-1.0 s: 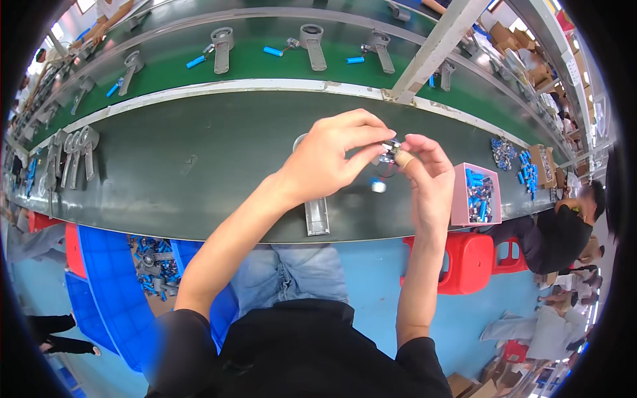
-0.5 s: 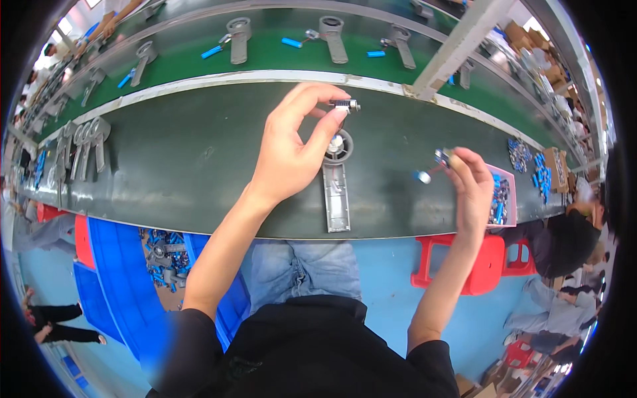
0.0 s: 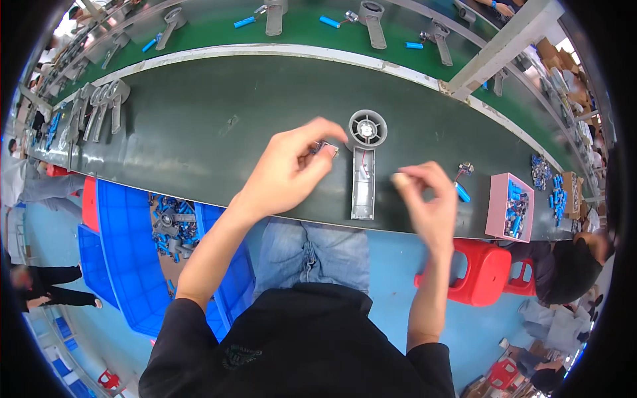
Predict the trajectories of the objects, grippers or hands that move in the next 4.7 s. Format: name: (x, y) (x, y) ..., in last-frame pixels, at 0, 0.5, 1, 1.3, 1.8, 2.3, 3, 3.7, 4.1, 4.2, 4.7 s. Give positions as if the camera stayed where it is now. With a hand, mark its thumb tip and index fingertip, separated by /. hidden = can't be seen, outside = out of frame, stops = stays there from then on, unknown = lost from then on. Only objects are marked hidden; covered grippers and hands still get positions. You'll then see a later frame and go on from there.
grey handheld fan housing: (365, 162) (360, 158) (365, 162) (364, 160) (362, 164) (361, 165) (361, 165) (356, 167) (358, 161) (356, 159) (429, 159)
blue battery with wired circuit board: (324, 148) (333, 168) (331, 162) (328, 164) (321, 172) (332, 166) (339, 170) (336, 172) (335, 166) (333, 164) (396, 163)
left hand: (329, 150)/(340, 144) (351, 170)/(347, 166) (344, 160)/(339, 157) (345, 162)/(341, 158) (338, 163)/(347, 147) (332, 173)/(347, 152) (333, 173)/(346, 155) (329, 174)/(347, 157) (331, 161)/(347, 147) (331, 161)/(346, 144) (373, 172)/(408, 137)
right hand: (402, 181)/(406, 172) (359, 177)/(357, 163) (366, 168)/(364, 155) (357, 166)/(357, 156) (354, 164)/(351, 159) (356, 165)/(357, 159) (356, 164)/(360, 160) (352, 163)/(357, 157) (352, 156)/(356, 150) (354, 160)/(360, 151) (423, 190)/(418, 190)

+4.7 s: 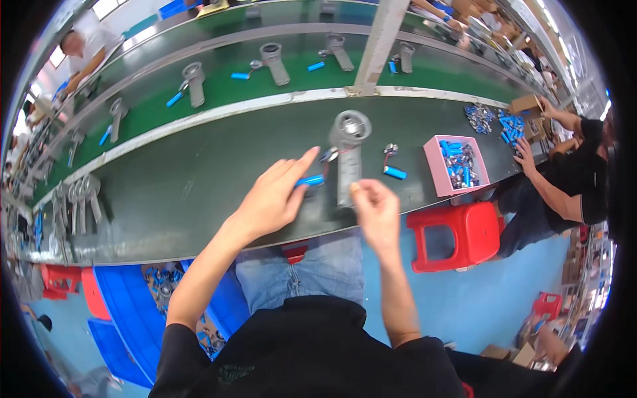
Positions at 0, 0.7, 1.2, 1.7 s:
grey handheld fan housing: (349, 156) (447, 65) (457, 69) (457, 69)
blue battery with wired circuit board: (317, 172) (439, 64) (448, 69) (448, 69)
left hand: (303, 187)/(318, 148) (435, 69)/(434, 70) (467, 103)/(470, 97) (512, 367)/(530, 334)
right hand: (354, 184)/(352, 185) (451, 75)/(451, 79) (475, 79)/(482, 76) (361, 277)/(373, 270)

